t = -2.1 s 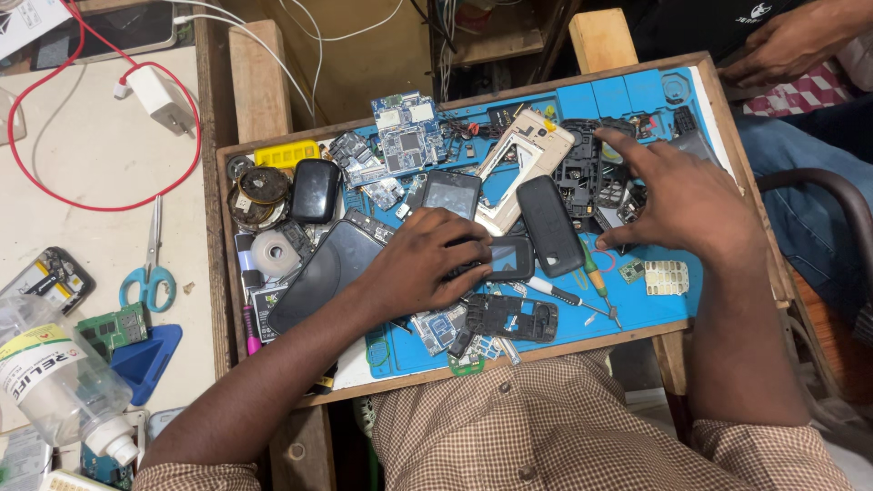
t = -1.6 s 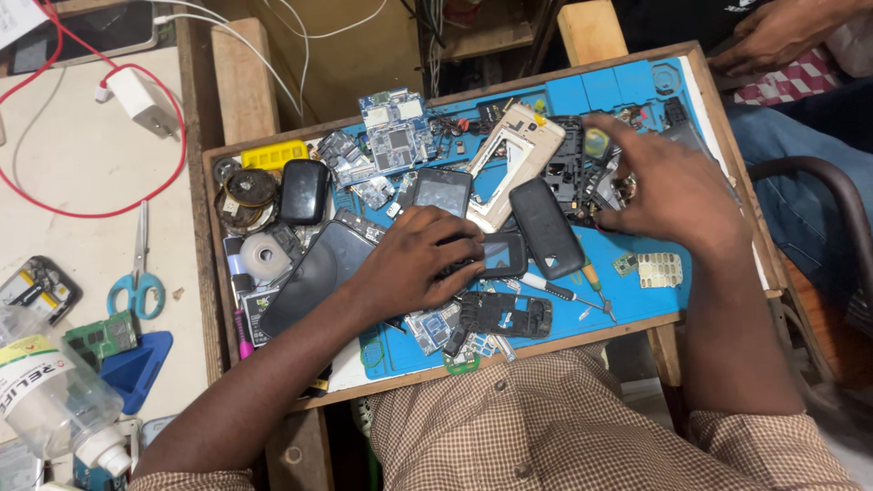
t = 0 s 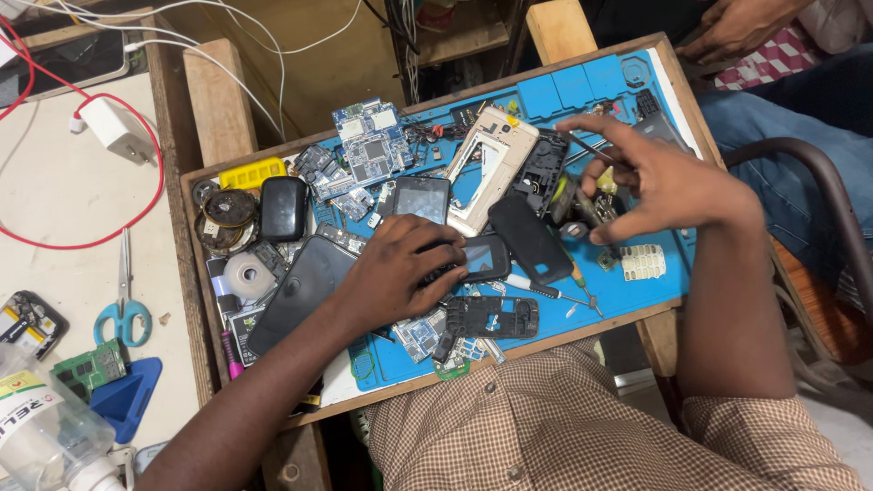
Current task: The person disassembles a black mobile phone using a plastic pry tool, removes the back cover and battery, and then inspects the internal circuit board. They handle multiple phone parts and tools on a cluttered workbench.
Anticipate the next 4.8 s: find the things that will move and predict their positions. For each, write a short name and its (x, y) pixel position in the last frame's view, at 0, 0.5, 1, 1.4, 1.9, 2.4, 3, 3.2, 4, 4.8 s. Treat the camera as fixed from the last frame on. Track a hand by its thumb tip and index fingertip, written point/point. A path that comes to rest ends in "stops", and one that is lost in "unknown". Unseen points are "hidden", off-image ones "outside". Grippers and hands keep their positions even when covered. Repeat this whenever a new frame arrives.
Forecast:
metal tweezers: (589, 147) (598, 112) (604, 137) (589, 120) hidden hidden hidden hidden hidden (549, 128)
flat dark phone panel with label: (652, 139) (634, 193) (622, 222) (659, 143) (650, 122) (658, 158) stops
black keypad phone front housing: (587, 207) (550, 220) (550, 220) (550, 220) (550, 220) (568, 254) (567, 308) stops
black rounded phone back cover: (529, 239) (529, 239) (529, 239) (529, 239) (529, 239) (516, 252) (516, 286) stops
black phone inner frame: (542, 170) (542, 170) (542, 170) (542, 170) (542, 170) (542, 170) (531, 209) (543, 180) (560, 168) (554, 164)
left hand: (459, 278)/(457, 263) (458, 278)/(456, 263) (460, 278)/(458, 263) (460, 278)/(457, 264) (460, 277)/(458, 262) (460, 277)/(460, 260) (451, 292)/(490, 272) (443, 296)/(482, 276) (452, 291)/(481, 271) (451, 291)/(480, 270)
right hand: (605, 243)/(562, 124) (675, 211)/(605, 152) (666, 245)/(602, 192) (601, 248)/(561, 170) (579, 222)/(574, 146) (583, 292)/(543, 238) (561, 251)/(526, 201) (562, 214)/(551, 173) (570, 170)/(547, 158) (516, 221)/(534, 150)

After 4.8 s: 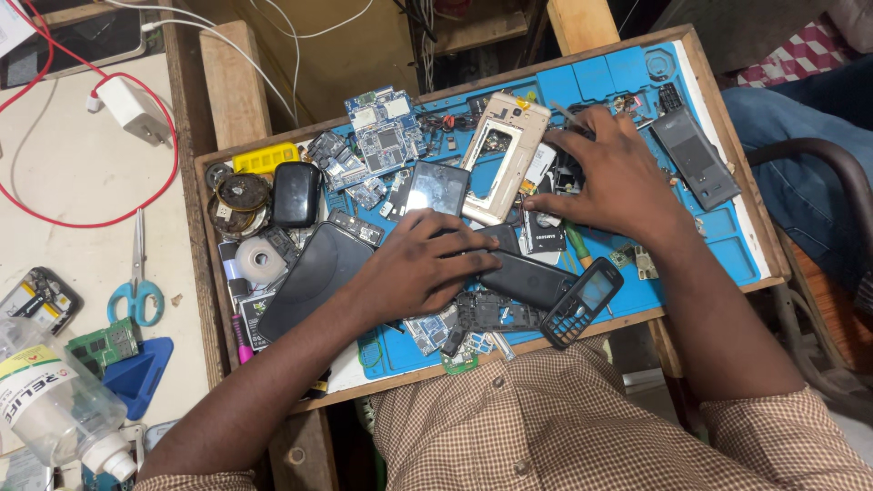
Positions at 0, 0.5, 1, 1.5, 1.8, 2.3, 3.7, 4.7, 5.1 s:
small circuit board with LCD screen: (540, 165) (545, 180) (557, 193) (568, 202) (543, 226) (499, 241) (488, 216) (486, 211) (482, 229)
metal tweezers: (570, 119) (592, 116) (609, 120) (630, 124) (591, 149) (533, 169) (539, 163) (504, 181) hidden
black keypad mobile phone: (494, 240) (494, 240) (494, 240) (494, 240) (460, 254) hidden (464, 262) stops
left hand: (463, 283)/(494, 263) (463, 283)/(494, 263) (463, 283)/(493, 265) (464, 284)/(491, 263) (470, 267)/(479, 238) (487, 276)/(485, 260) (467, 243)/(471, 240) (470, 248)/(470, 210) (480, 262)/(471, 189)
right hand: (532, 213)/(553, 141) (563, 197)/(578, 171) (589, 204)/(589, 180) (606, 204)/(612, 185) (578, 221)/(581, 208) (522, 233)/(516, 215) (501, 243)/(501, 189) (499, 233)/(481, 198) (523, 228)/(510, 231)

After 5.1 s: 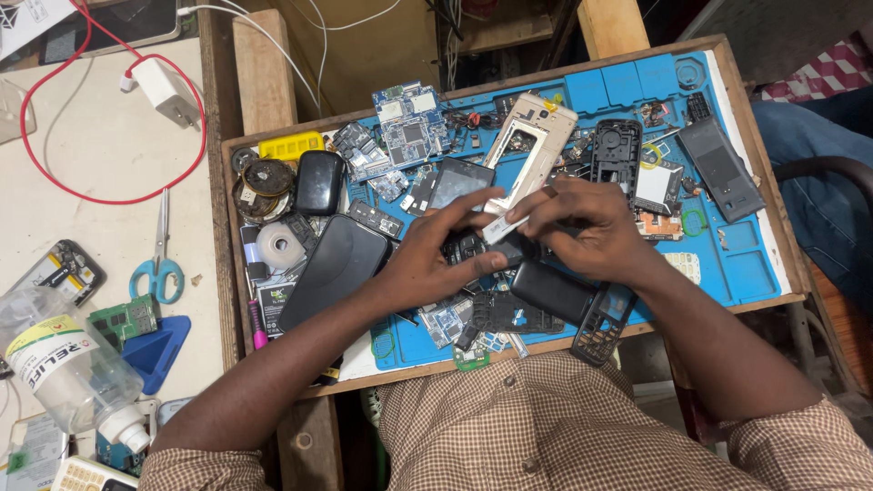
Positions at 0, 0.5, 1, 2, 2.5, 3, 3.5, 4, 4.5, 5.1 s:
small circuit board with LCD screen: (505, 226) (496, 217) (503, 224) (497, 219) (497, 210) (501, 206) (500, 212) (490, 179) (515, 207) (500, 213)
metal tweezers: hidden hidden hidden (553, 181) (573, 160) hidden hidden hidden hidden hidden
left hand: (500, 259)/(496, 186) (492, 251)/(488, 189) (492, 255)/(493, 199) (485, 243)/(483, 207) (465, 216)/(471, 190) (464, 214)/(468, 192) (459, 212)/(462, 202) (452, 201)/(451, 185) (482, 241)/(481, 214) (486, 248)/(488, 225)
right hand: (544, 228)/(532, 230) (511, 248)/(511, 211) (514, 248)/(509, 201) (514, 268)/(510, 200) (531, 238)/(526, 194) (555, 189)/(542, 147) (554, 198)/(545, 151) (538, 212)/(544, 198) (524, 233)/(519, 213) (515, 238)/(517, 234)

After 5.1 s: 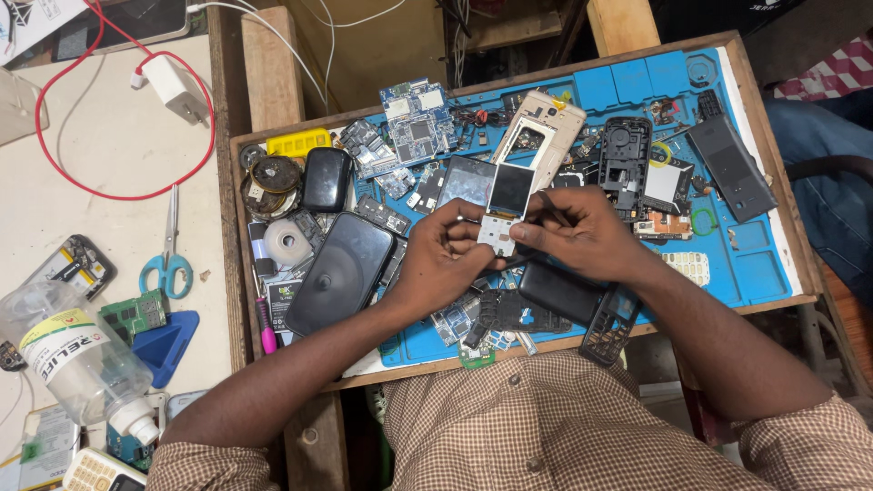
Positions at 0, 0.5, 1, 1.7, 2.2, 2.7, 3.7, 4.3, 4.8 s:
small circuit board with LCD screen: (505, 211) (501, 213) (504, 209) (500, 209) (503, 207) (507, 225) (501, 211) (489, 209) (476, 209)
metal tweezers: hidden hidden hidden hidden hidden hidden (559, 201) (569, 201) (578, 200)
left hand: (490, 246)/(493, 223) (488, 244)/(493, 218) (487, 243)/(493, 217) (492, 236)/(495, 217) (500, 246)/(497, 228) (509, 260)/(515, 237) (498, 238)/(498, 240) (482, 227)/(479, 237) (479, 228)/(467, 230)
right hand: (520, 237)/(521, 232) (518, 239)/(513, 224) (518, 235)/(516, 223) (524, 228)/(522, 211) (525, 228)/(526, 216) (529, 237)/(527, 221) (526, 217)/(520, 211) (540, 200)/(522, 209) (599, 179)/(562, 201)

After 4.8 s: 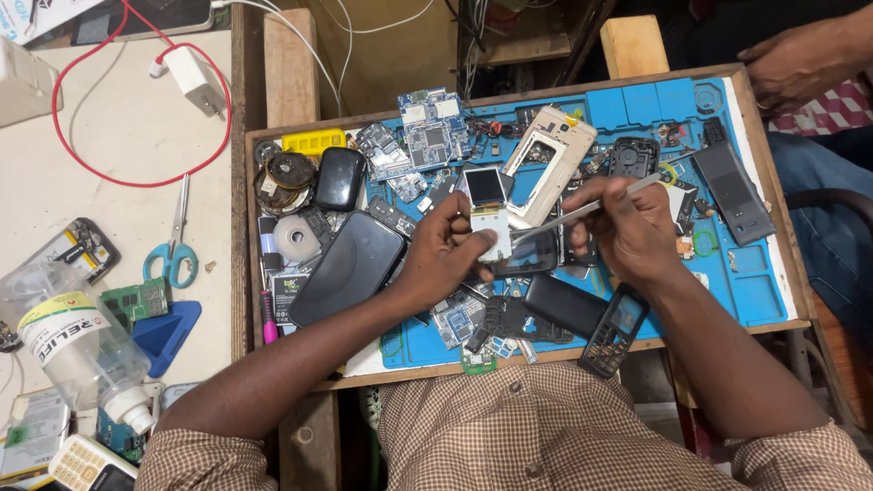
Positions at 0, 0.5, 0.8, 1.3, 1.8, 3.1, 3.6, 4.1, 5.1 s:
small circuit board with LCD screen: (488, 211) (505, 208) (506, 206) (510, 213) (511, 209) (489, 193) stops
metal tweezers: (589, 209) (598, 195) (602, 193) (602, 190) (578, 203) (587, 225) (580, 226) (576, 226) (576, 234)
left hand: (491, 231)/(478, 232) (498, 234)/(499, 222) (497, 233)/(499, 217) (500, 237)/(502, 221) (500, 234)/(504, 220) (484, 215)/(495, 201) (482, 215)/(494, 204) (484, 215)/(495, 207) (493, 231)/(489, 195)
right hand: (612, 189)/(574, 209) (598, 190)/(581, 196) (604, 186)/(587, 192) (596, 181)/(583, 192) (579, 186)/(566, 201) (554, 215)/(527, 219) (549, 220)/(529, 226) (547, 222)/(528, 230) (534, 226)/(518, 221)

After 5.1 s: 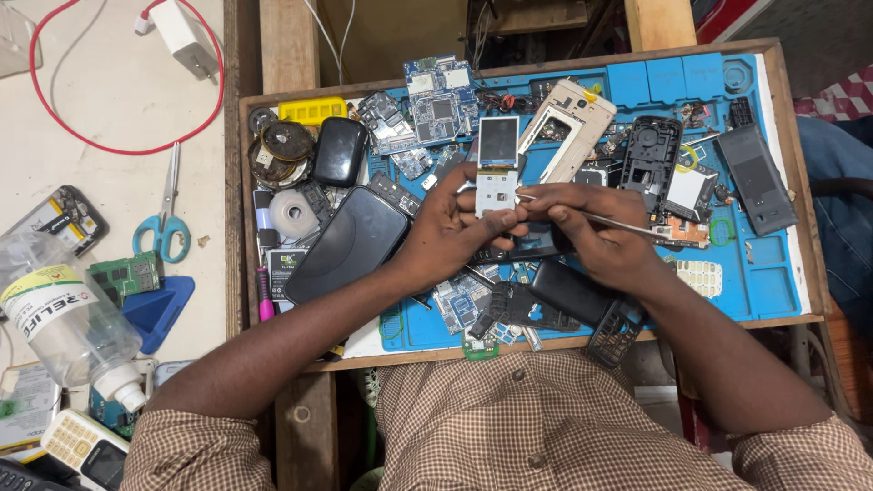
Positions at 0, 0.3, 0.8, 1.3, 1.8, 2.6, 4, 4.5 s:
small circuit board with LCD screen: (496, 168) (491, 169) (497, 172) (496, 179) (504, 183) (505, 181) (514, 188) (512, 190)
metal tweezers: (595, 218) (583, 222) (598, 201) (594, 194) (593, 186) (593, 185) (606, 183) (608, 191)
left hand: (504, 212)/(502, 172) (503, 211)/(496, 165) (507, 216)/(504, 164) (507, 219)/(517, 177) (513, 223)/(524, 190) (512, 230)/(526, 180) (516, 224)/(533, 189) (516, 224)/(534, 196)
right hand: (550, 208)/(533, 203) (542, 213)/(527, 203) (558, 197)/(544, 192) (554, 196)/(548, 197) (549, 195)/(538, 201) (555, 192)/(542, 200) (566, 188)/(547, 187) (563, 199)/(546, 195)

